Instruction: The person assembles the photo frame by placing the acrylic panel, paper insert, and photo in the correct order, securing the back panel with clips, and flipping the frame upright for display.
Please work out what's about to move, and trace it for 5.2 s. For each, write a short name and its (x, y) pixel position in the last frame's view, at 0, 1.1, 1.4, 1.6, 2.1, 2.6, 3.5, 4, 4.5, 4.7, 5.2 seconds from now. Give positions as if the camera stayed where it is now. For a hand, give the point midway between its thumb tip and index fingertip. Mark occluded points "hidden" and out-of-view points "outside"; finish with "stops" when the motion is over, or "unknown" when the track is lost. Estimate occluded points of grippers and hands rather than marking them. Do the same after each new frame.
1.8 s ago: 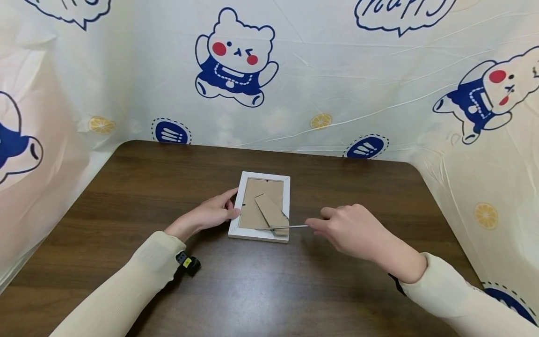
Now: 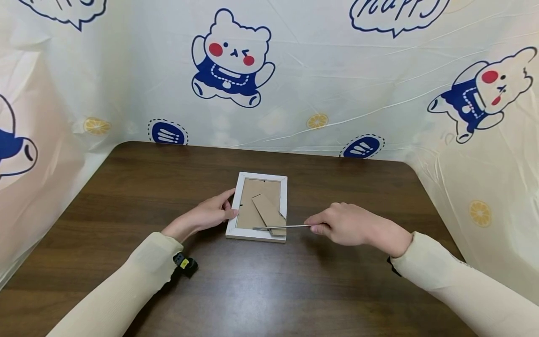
right hand: (301, 230) (300, 235) (301, 238) (301, 238) (300, 235) (300, 239) (302, 243) (300, 240) stops

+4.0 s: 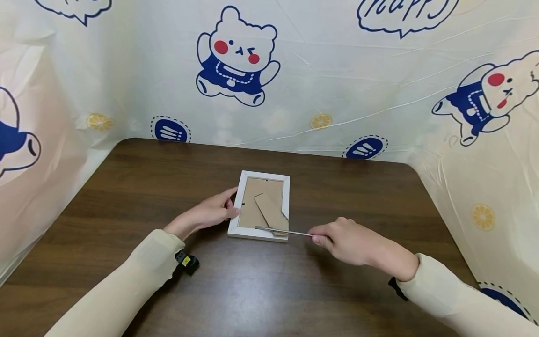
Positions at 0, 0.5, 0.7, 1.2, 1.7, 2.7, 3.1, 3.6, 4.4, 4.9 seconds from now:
screwdriver with black and yellow handle: (307, 234) (307, 233) (307, 232) (307, 231) (307, 229) (309, 232) (325, 210) (330, 210) (327, 214) (327, 214)
right hand: (303, 240) (302, 238) (302, 238) (302, 238) (305, 236) (306, 237) (323, 217) stops

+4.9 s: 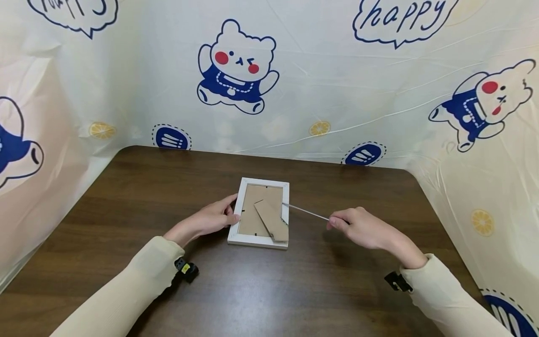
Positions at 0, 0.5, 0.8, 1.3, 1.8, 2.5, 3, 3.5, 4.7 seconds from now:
screwdriver with black and yellow handle: (327, 219) (322, 219) (328, 217) (327, 217) (326, 216) (326, 212) (323, 209) (323, 210) (347, 201)
right hand: (321, 226) (316, 226) (324, 226) (324, 226) (322, 225) (323, 222) (321, 219) (320, 220) (342, 207)

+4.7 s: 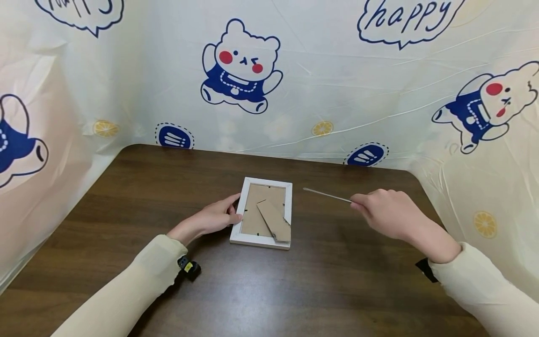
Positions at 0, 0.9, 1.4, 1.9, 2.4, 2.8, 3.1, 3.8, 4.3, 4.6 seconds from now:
screwdriver with black and yellow handle: (349, 201) (362, 188) (358, 190) stops
left hand: (233, 205) (234, 205) (234, 205) (234, 206) (234, 205) (234, 206) (235, 206) (234, 212) (235, 220) (235, 221)
right hand: (345, 207) (358, 192) (354, 194) (351, 194) (345, 191) (319, 184) (310, 185) (298, 186) (288, 188) (284, 190)

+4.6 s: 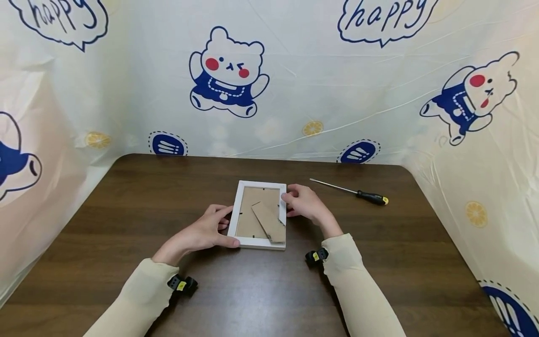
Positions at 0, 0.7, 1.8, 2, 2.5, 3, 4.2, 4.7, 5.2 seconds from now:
white wooden photo frame: (259, 213) (258, 210) (252, 195) (254, 195) (259, 195) (269, 195) (283, 207) (282, 208) (279, 210)
left hand: (229, 224) (231, 214) (226, 194) (229, 193) (241, 196) (255, 206) (272, 230) (256, 224) (252, 228)
right hand: (277, 191) (276, 191) (280, 181) (283, 178) (284, 172) (287, 168) (297, 174) (298, 176) (294, 183)

